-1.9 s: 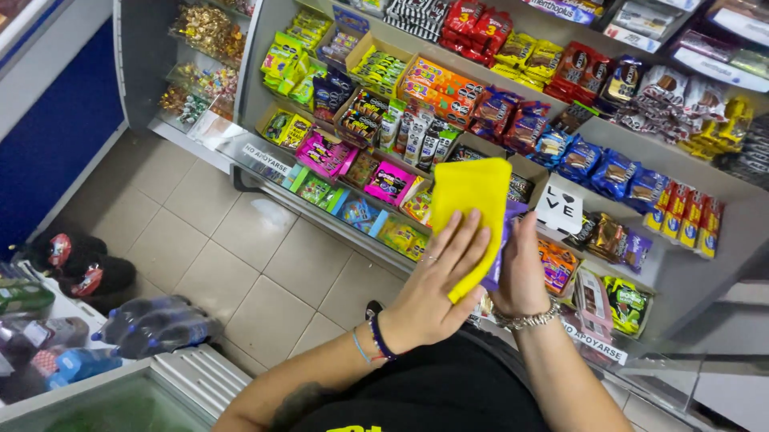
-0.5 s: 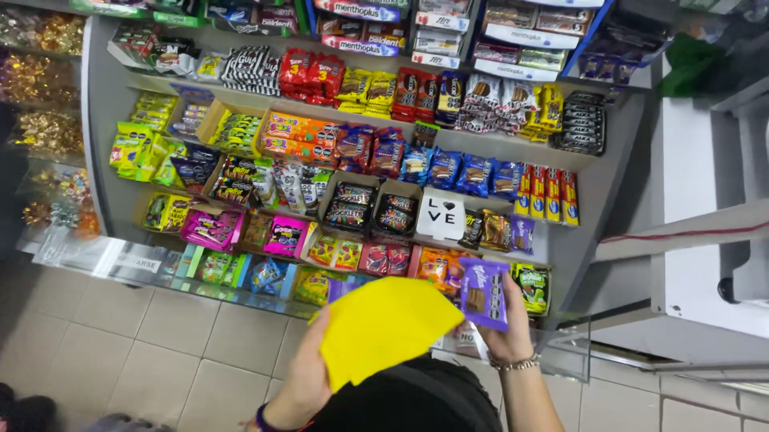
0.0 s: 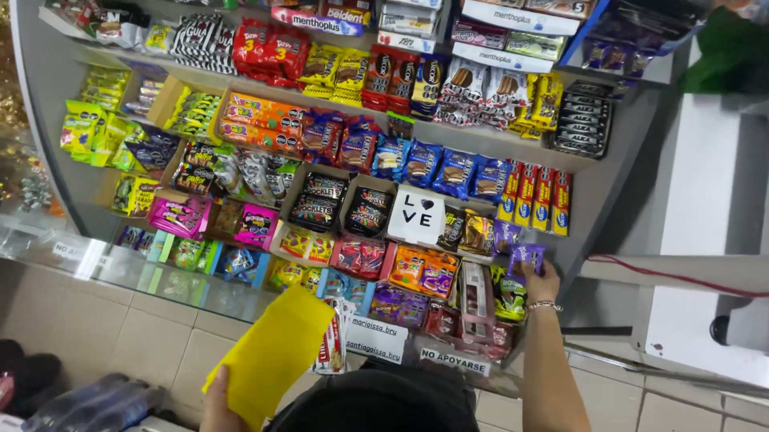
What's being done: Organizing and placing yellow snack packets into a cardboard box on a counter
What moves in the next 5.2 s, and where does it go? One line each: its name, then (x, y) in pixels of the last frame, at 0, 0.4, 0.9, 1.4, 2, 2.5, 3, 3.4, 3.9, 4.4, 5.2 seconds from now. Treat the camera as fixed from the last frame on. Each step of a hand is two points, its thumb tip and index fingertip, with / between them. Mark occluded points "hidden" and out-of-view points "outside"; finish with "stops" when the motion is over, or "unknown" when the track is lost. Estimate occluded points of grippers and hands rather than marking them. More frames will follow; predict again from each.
yellow cleaning cloth: (272, 355) (244, 372) (206, 396) (154, 413) (143, 355) (262, 356) (255, 391) (222, 377) (250, 367) (302, 345) hidden
purple Milka packet: (525, 259) (507, 237) (502, 241) (502, 241) (502, 241) (502, 241) (502, 241) (502, 241) (502, 241) (502, 241) hidden
purple Milka packet: (291, 308) (291, 308) (291, 308) (284, 318) (246, 387) (304, 394) (225, 431) outside (353, 394) outside (509, 240)
right hand: (523, 261)/(538, 260) (508, 239)/(520, 244) (376, 309)/(377, 307) (292, 338)/(281, 285) (263, 342)/(248, 333) (329, 352)/(317, 337) (252, 429)/(255, 388) outside (362, 405)/(388, 350) outside/(314, 394) (520, 234)/(528, 236)

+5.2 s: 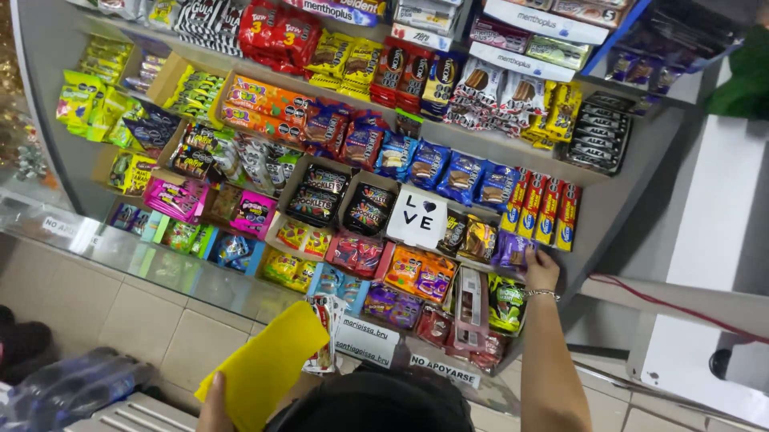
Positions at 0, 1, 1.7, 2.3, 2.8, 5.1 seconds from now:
yellow cleaning cloth: hidden (206, 361) (211, 384) (124, 379) (6, 392) (205, 358)
white and red snack bar: (320, 336) (357, 301) (310, 319) (199, 357) (247, 411) (525, 275)
right hand: (526, 245)/(534, 248) (313, 340)/(352, 284) (217, 395)/(250, 345) outside/(105, 398) outside (495, 304)/(500, 302)

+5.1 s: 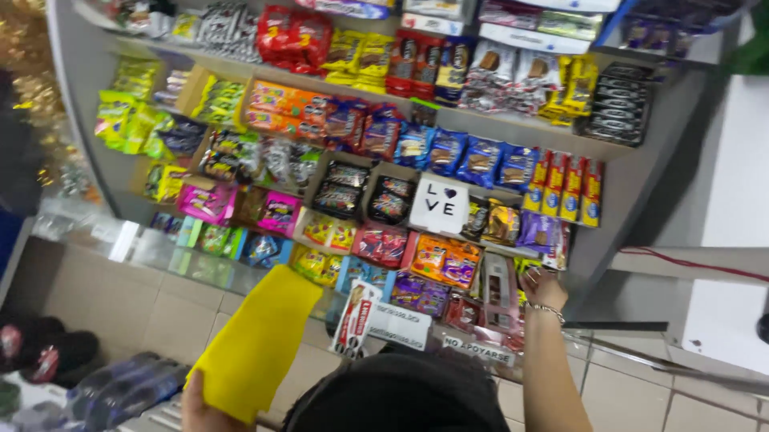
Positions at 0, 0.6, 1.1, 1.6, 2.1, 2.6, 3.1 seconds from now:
yellow cleaning cloth: (256, 342) (217, 366) (178, 399) (245, 403) (225, 399) (176, 398) (316, 409)
white and red snack bar: (358, 318) (352, 318) (351, 316) (150, 430) (143, 431) (251, 427) (360, 422)
left hand: (196, 379)/(211, 360) (172, 388)/(205, 358) (140, 407)/(176, 381) (225, 380)/(264, 358) (187, 372)/(241, 348) outside/(210, 431) outside/(313, 428)
right hand: (530, 281)/(534, 280) (357, 309)/(396, 281) (365, 325)/(402, 296) (236, 391)/(250, 345) (240, 404)/(228, 360) (260, 413)/(286, 343) (420, 371)/(405, 342)

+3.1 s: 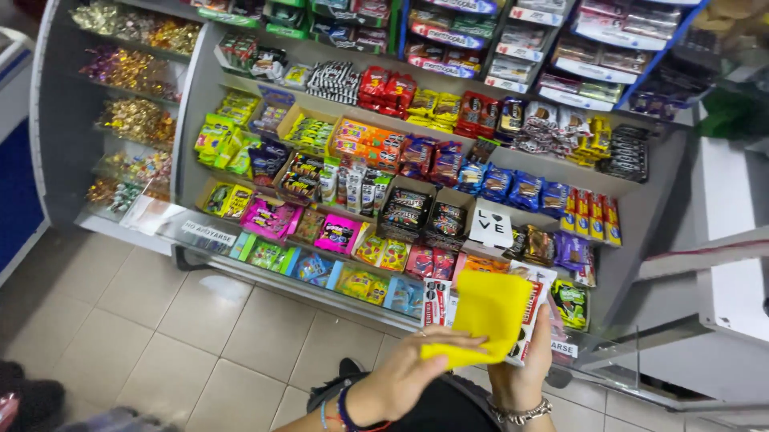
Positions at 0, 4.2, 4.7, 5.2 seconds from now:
yellow cleaning cloth: (483, 317) hidden hidden (385, 358)
white and red snack bar: (530, 317) (592, 273) (587, 265) (587, 265)
right hand: (543, 308)/(519, 293) (578, 295)/(571, 303) (569, 282)/(569, 299) (575, 277)/(555, 276)

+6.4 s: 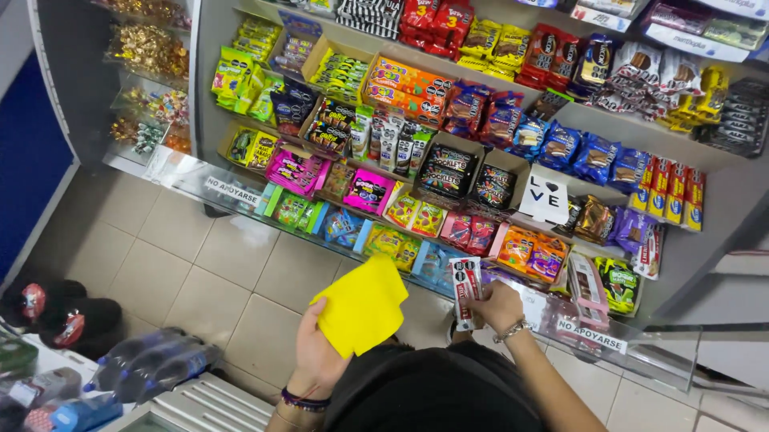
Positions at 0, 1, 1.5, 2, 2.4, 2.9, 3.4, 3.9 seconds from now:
yellow cleaning cloth: (362, 305) (522, 248) (670, 312) (477, 284) (471, 303) (465, 290) (430, 305) (281, 327)
white and red snack bar: (466, 292) (551, 349) (622, 291) (646, 271) (645, 249) (649, 254) stops
left hand: (325, 300)/(349, 283) (543, 334)/(532, 262) (652, 375)/(679, 352) (461, 270)/(453, 292) (442, 291)/(438, 296) (433, 291)/(441, 282) (377, 311)/(396, 295) (250, 343)/(240, 304)
right hand: (460, 300)/(487, 304) (538, 349)/(527, 279) (618, 296)/(577, 279) (627, 281)/(631, 284) (639, 281)/(640, 282) (613, 290)/(623, 295) (467, 290)/(456, 289) (310, 328)/(298, 318)

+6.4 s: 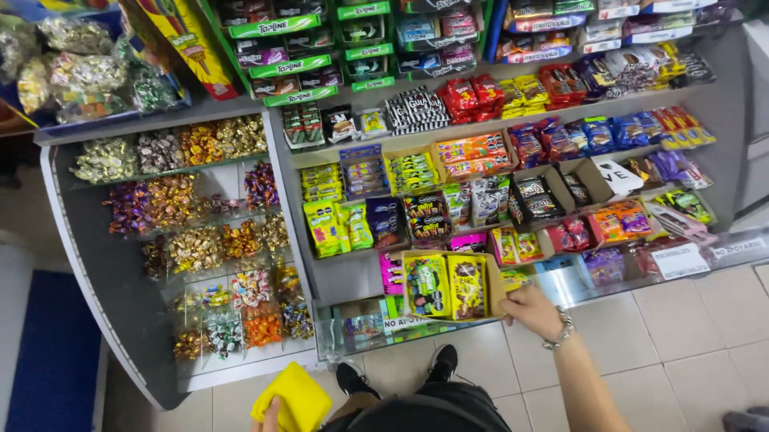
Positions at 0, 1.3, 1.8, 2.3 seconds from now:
yellow cleaning cloth: (292, 400) (525, 324) outside (633, 397)
cardboard box of yellow snack packets: (449, 287) (549, 289) (538, 292) (527, 293)
left hand: (281, 410)/(277, 399) (523, 327)/(525, 300) (526, 319)/(525, 321) (530, 307)/(531, 303)
right hand: (502, 304)/(509, 325) (558, 357)/(556, 294) outside/(602, 416) (637, 396)/(623, 374)

